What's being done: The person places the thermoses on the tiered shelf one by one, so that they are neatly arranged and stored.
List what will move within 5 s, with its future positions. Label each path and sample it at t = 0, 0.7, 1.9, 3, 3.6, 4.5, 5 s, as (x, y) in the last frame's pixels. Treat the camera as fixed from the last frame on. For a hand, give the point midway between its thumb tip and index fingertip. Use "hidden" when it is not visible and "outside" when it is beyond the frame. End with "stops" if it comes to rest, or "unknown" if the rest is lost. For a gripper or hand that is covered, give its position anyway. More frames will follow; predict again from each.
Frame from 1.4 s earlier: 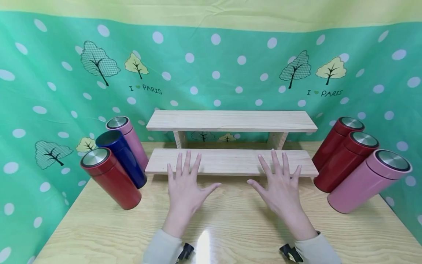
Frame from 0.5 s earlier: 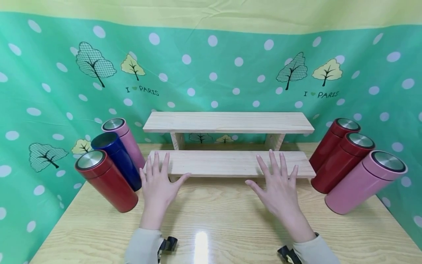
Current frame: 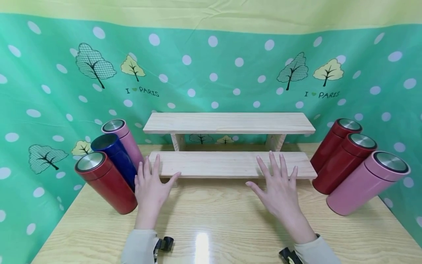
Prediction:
left hand: (165, 164) (159, 164) (150, 166) stops

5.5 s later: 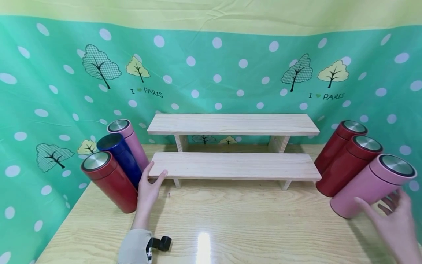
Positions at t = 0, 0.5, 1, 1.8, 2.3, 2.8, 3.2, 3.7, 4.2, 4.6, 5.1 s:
pink thermos: (371, 186) (371, 186) (370, 186) (369, 181) (363, 168) (344, 145) (338, 131) (331, 109) (316, 96) (305, 89) (293, 84)
right hand: (375, 192) (366, 191) (365, 192) (364, 187) (357, 171) (338, 151) (332, 134) (326, 111) (313, 96) (305, 88) (292, 80)

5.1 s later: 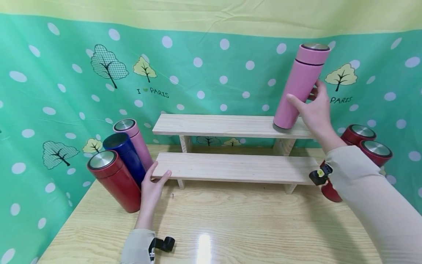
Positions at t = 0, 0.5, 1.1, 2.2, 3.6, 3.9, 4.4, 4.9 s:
pink thermos: (301, 87) (294, 89) (291, 90) stops
right hand: (299, 83) (293, 85) (291, 87) (308, 114) (360, 185) (366, 188) (367, 189) (360, 182)

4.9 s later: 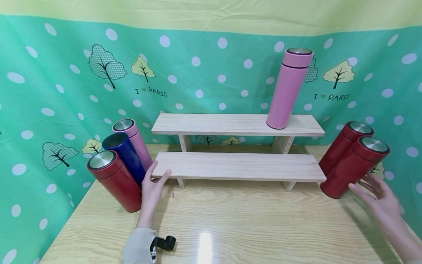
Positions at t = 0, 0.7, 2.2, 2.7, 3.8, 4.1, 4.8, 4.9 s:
red thermos: (353, 168) (355, 168) (357, 167) (360, 168) (365, 170) (367, 170) (360, 158) (355, 156)
right hand: (358, 178) (352, 170) (356, 169) (358, 170) (365, 175) (365, 174) (353, 164) (350, 162)

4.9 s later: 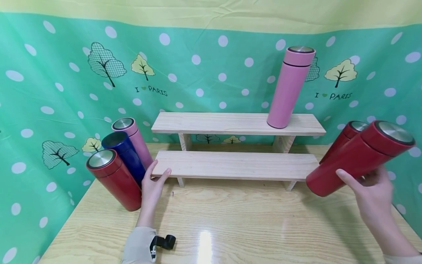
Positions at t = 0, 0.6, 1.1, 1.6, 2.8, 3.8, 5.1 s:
red thermos: (359, 158) (335, 151) (315, 143) (300, 136) (282, 117) (266, 99) (240, 89)
right hand: (351, 162) (329, 156) (309, 146) (295, 136) (276, 118) (261, 99) (236, 86)

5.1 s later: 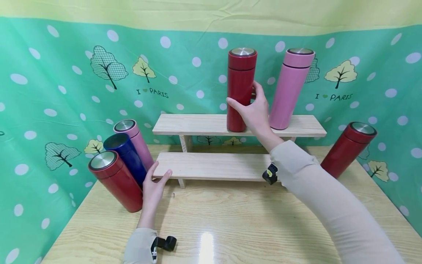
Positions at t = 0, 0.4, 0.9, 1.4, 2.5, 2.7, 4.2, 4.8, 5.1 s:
right hand: (236, 87) (231, 86) (229, 84) (230, 85) (228, 85) (228, 86) (256, 109) (275, 131) (284, 140)

